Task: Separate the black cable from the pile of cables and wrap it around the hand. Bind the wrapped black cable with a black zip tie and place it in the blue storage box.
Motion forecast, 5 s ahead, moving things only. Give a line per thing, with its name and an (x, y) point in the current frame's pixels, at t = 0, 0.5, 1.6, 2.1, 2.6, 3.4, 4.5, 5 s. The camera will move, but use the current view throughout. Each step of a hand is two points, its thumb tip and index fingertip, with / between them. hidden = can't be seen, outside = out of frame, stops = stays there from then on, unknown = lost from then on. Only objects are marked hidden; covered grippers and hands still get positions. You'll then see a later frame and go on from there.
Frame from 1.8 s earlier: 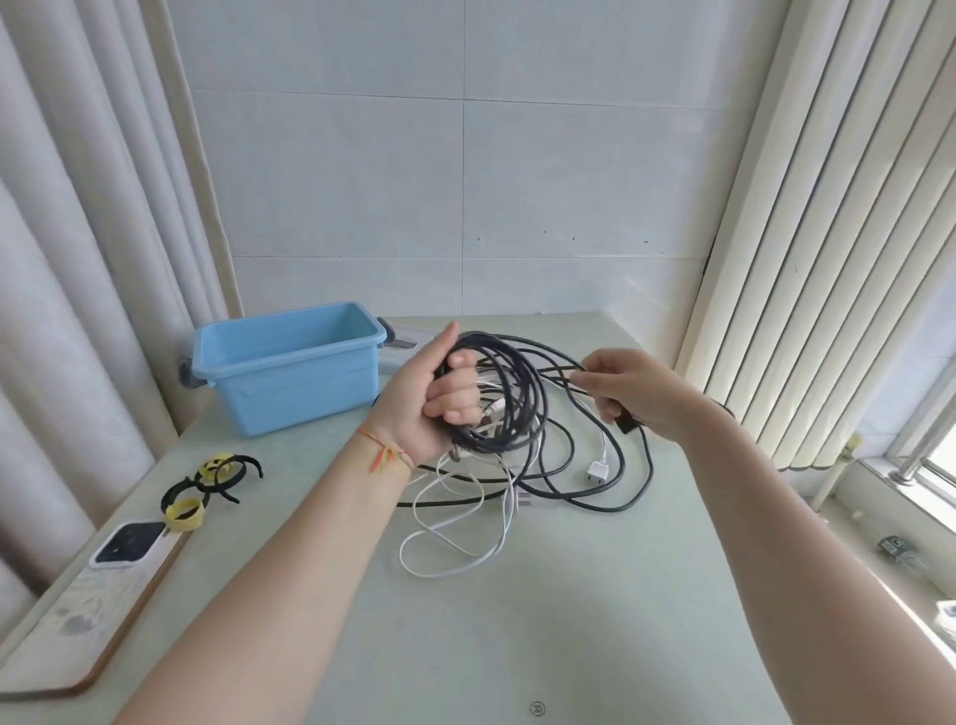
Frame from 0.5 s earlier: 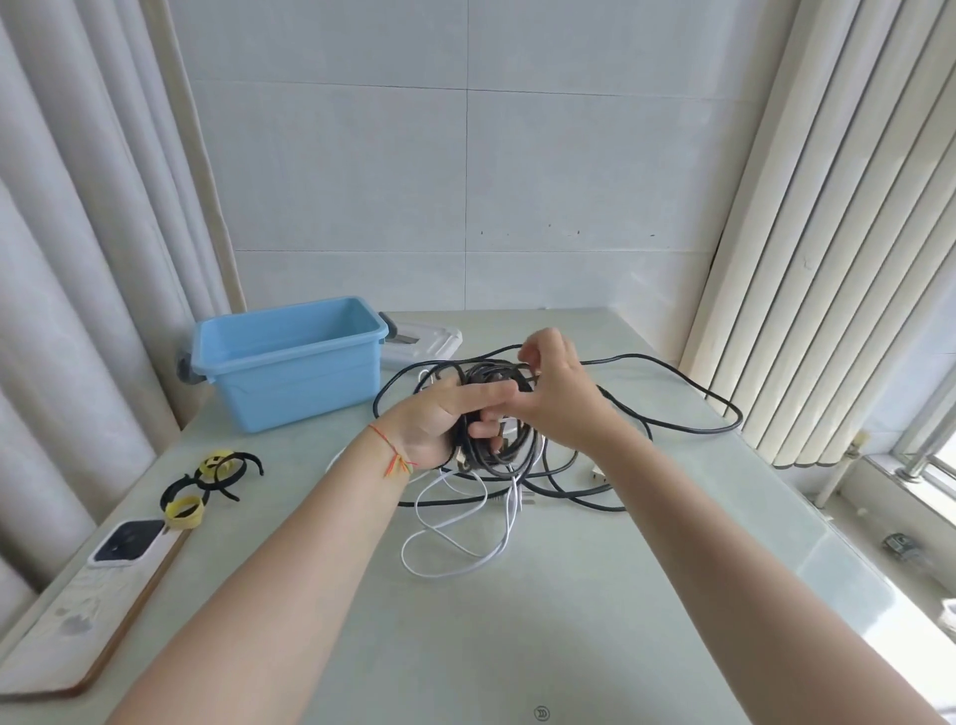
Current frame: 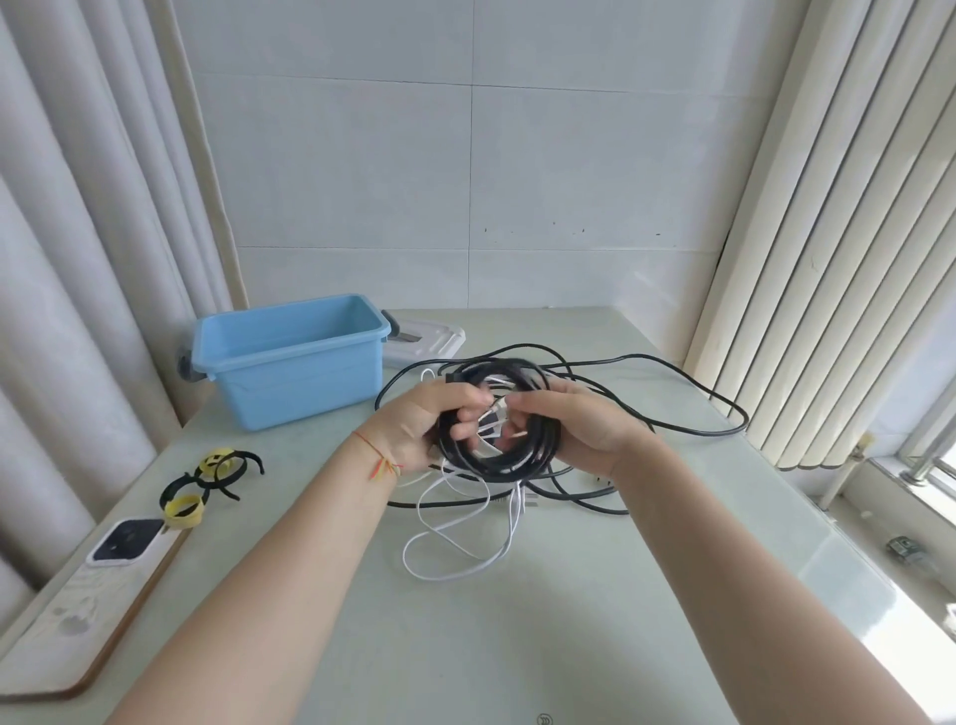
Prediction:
coiled black cable: (497, 419) (475, 408) (231, 388) (179, 410) (253, 383) (432, 353) (465, 351) (428, 352)
black cable tie strap: (246, 454) (246, 454) hidden hidden (290, 360) (450, 357) (472, 331) (445, 316)
left hand: (498, 404)/(480, 404) (480, 373)/(471, 396) (311, 377)/(280, 420) (254, 395)/(229, 430) (320, 377)/(310, 410) (457, 384)/(457, 381) (465, 327)/(450, 368) (411, 325)/(438, 330)
right hand: (503, 402)/(510, 412) (508, 342)/(513, 405) (350, 438)/(330, 446) (246, 484)/(255, 483) (358, 348)/(346, 351) (461, 345)/(477, 363) (493, 319)/(487, 352) (463, 334)/(458, 327)

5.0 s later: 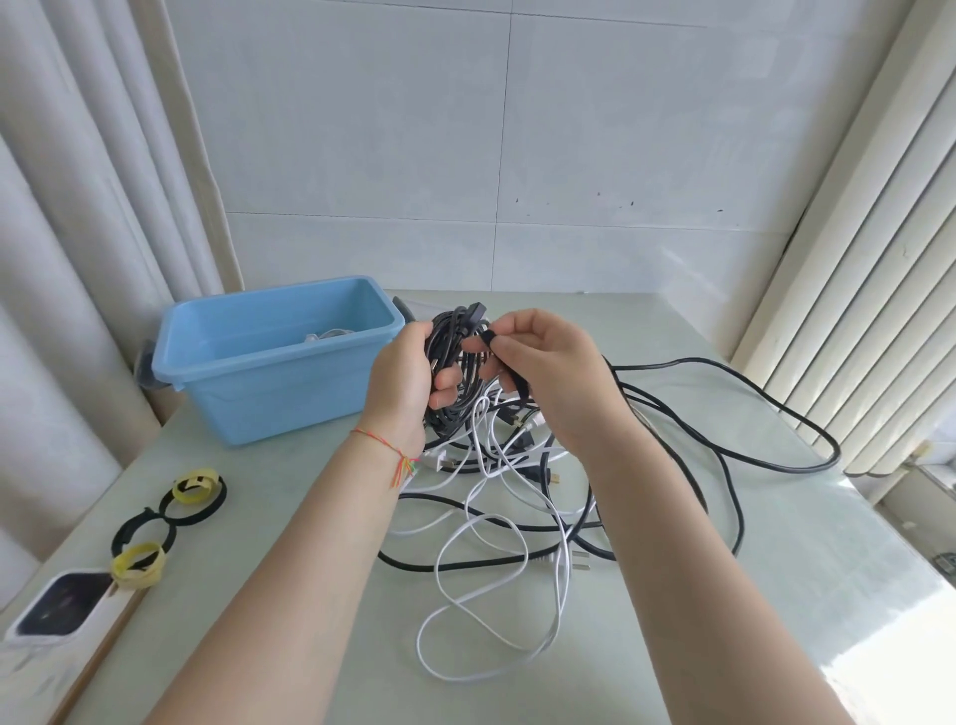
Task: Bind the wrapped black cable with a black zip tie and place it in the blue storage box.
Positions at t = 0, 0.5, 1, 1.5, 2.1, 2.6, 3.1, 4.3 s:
coiled black cable: (454, 366) (497, 372) (465, 357) (496, 367) (516, 385) (527, 393) (536, 399) (489, 412)
black cable tie strap: (490, 338) (500, 345) (453, 330) (501, 349) (508, 357) (527, 349) (531, 357) (465, 334)
left hand: (432, 330)/(470, 340) (483, 312)/(504, 371) (431, 318)/(464, 332) (486, 330)/(516, 358) (521, 376)/(517, 423) (530, 377)/(535, 418) (540, 386)/(521, 388) (479, 350)/(470, 365)
right hand: (501, 345)/(495, 336) (486, 332)/(518, 346) (482, 362)/(474, 354) (513, 364)/(501, 373) (543, 351)/(520, 360) (524, 357)/(530, 365) (536, 352)/(526, 363) (484, 386)/(472, 357)

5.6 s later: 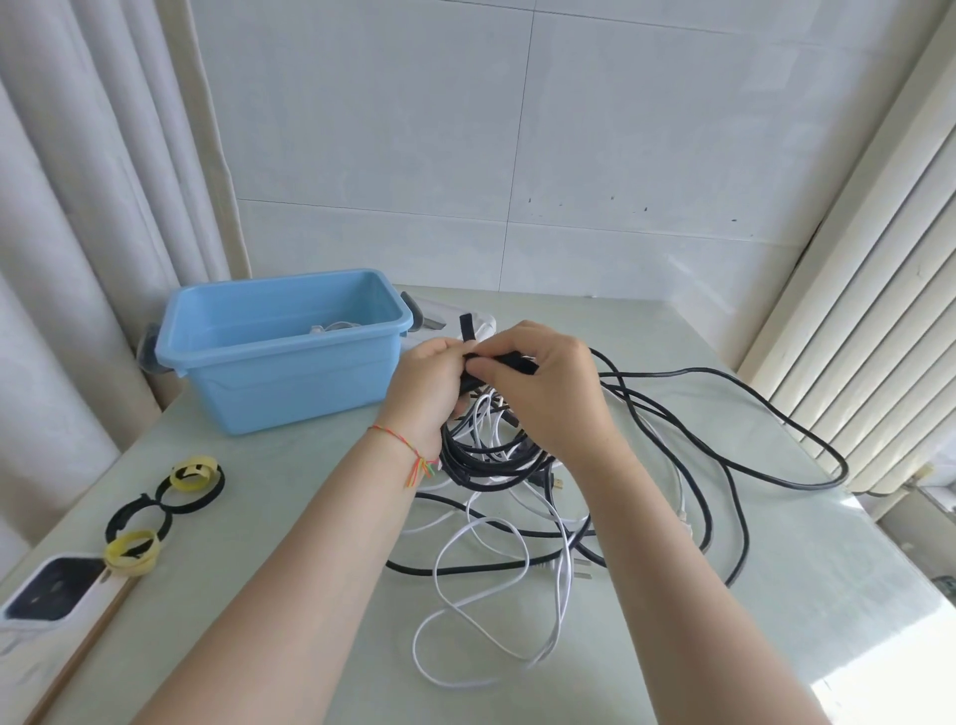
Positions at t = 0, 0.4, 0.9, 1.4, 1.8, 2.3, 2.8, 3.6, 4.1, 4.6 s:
coiled black cable: (494, 423) (504, 425) (505, 425) (491, 425) (500, 427) (512, 426) (526, 412) (529, 437) (376, 340) (210, 297)
black cable tie strap: (468, 330) (485, 327) (473, 339) (474, 323) (484, 330) (498, 333) (535, 348) (528, 352) (347, 286) (208, 280)
left hand: (468, 352)/(479, 355) (491, 340)/(490, 357) (491, 357)/(488, 361) (488, 346)/(489, 360) (496, 339)/(497, 346) (505, 341)/(505, 353) (483, 349)/(517, 340) (516, 370)/(505, 355) (367, 310)/(338, 304) (230, 298)/(227, 312)
right hand: (476, 365)/(470, 357) (491, 368)/(513, 359) (482, 377)/(495, 362) (491, 382)/(482, 355) (494, 381)/(494, 364) (499, 379)/(533, 372) (516, 364)/(554, 358) (531, 376)/(529, 370) (427, 342)/(431, 364) (293, 295)/(313, 308)

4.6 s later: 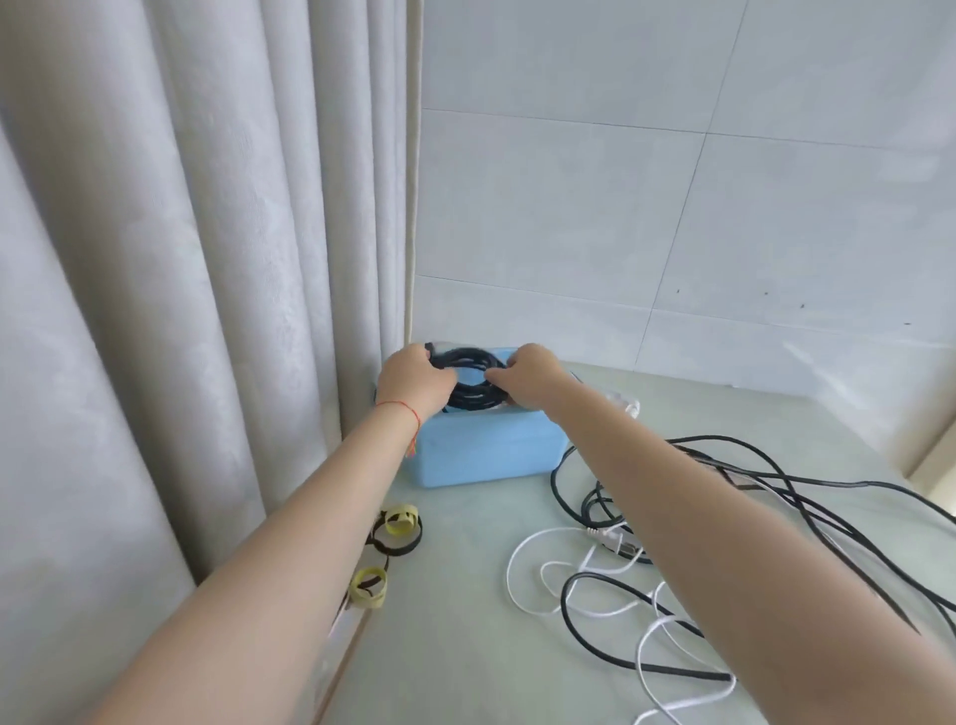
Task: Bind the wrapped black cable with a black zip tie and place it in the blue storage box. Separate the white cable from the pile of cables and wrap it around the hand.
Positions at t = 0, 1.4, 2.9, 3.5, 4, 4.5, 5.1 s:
coiled black cable: (469, 378) (455, 410) stops
white cable with plug: (657, 635) (715, 644) (799, 603) (835, 511) (844, 545) (859, 507) (846, 573)
left hand: (449, 371)/(445, 383) (718, 514)/(721, 475) (907, 515)/(847, 500) (736, 459)/(718, 481) (778, 477)/(785, 502) (749, 509)/(735, 512) (788, 503)/(741, 515)
right hand: (492, 371)/(511, 385) (744, 500)/(733, 517) (844, 455)/(820, 474) outside outside outside/(929, 506) (794, 487)/(783, 496)

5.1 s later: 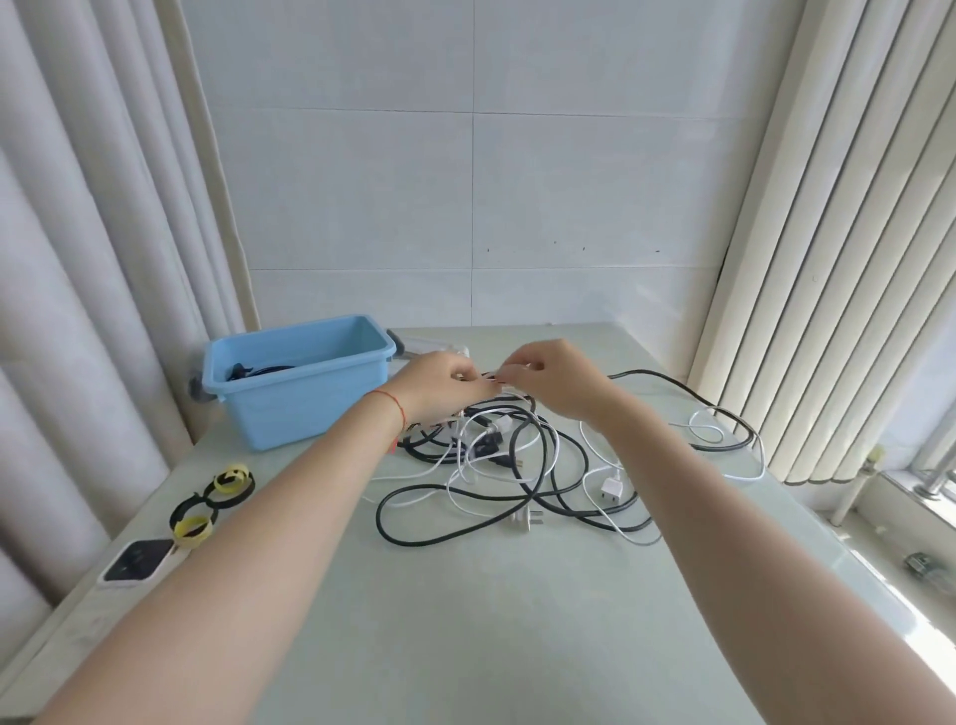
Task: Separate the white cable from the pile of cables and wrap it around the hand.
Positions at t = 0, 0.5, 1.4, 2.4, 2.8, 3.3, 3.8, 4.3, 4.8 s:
white cable with plug: (545, 419) (551, 384) (529, 465) (593, 469) (588, 466) (593, 477) (616, 475) (576, 466) (574, 488)
left hand: (500, 379)/(478, 397) (383, 351)/(376, 360) (448, 370)/(476, 348) (492, 347)/(475, 370) (476, 359)/(482, 379) (517, 388)/(510, 388) (524, 361)/(523, 377) (511, 360)/(552, 367) (444, 384)/(456, 409)
right hand: (503, 368)/(499, 376) (662, 362)/(651, 366) (482, 361)/(494, 394) (543, 339)/(533, 358) (582, 363)/(572, 327) (518, 362)/(533, 395) (638, 383)/(634, 352) (488, 406)/(486, 410) (476, 467)/(471, 468)

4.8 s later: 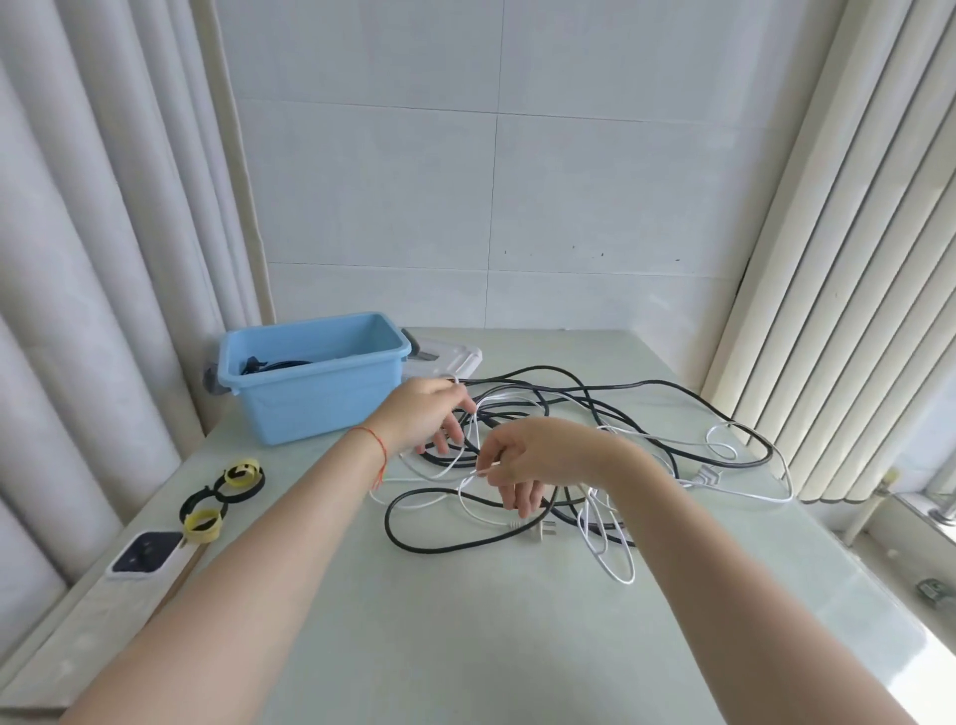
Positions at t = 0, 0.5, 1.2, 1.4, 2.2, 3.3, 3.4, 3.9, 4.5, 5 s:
white cable with plug: (590, 501) (594, 502) (595, 499) (597, 497) (591, 489) (588, 498) (588, 498) (556, 474) (510, 436) (537, 424)
left hand: (461, 387)/(471, 413) (506, 406)/(505, 451) (496, 391)/(500, 409) (480, 371)/(493, 379) (428, 338)/(458, 328) (527, 431)/(485, 468) (513, 408)/(472, 444) (384, 373)/(410, 357) (485, 358)/(517, 367) (380, 345)/(408, 331)
right hand: (491, 474)/(485, 474) (502, 436)/(500, 454) (518, 382)/(506, 397) (508, 400)/(508, 435) (539, 454)/(539, 465) (519, 445)/(517, 456) (513, 433)/(518, 449) (568, 458)/(552, 452) (503, 409)/(495, 411) (564, 424)/(572, 427)

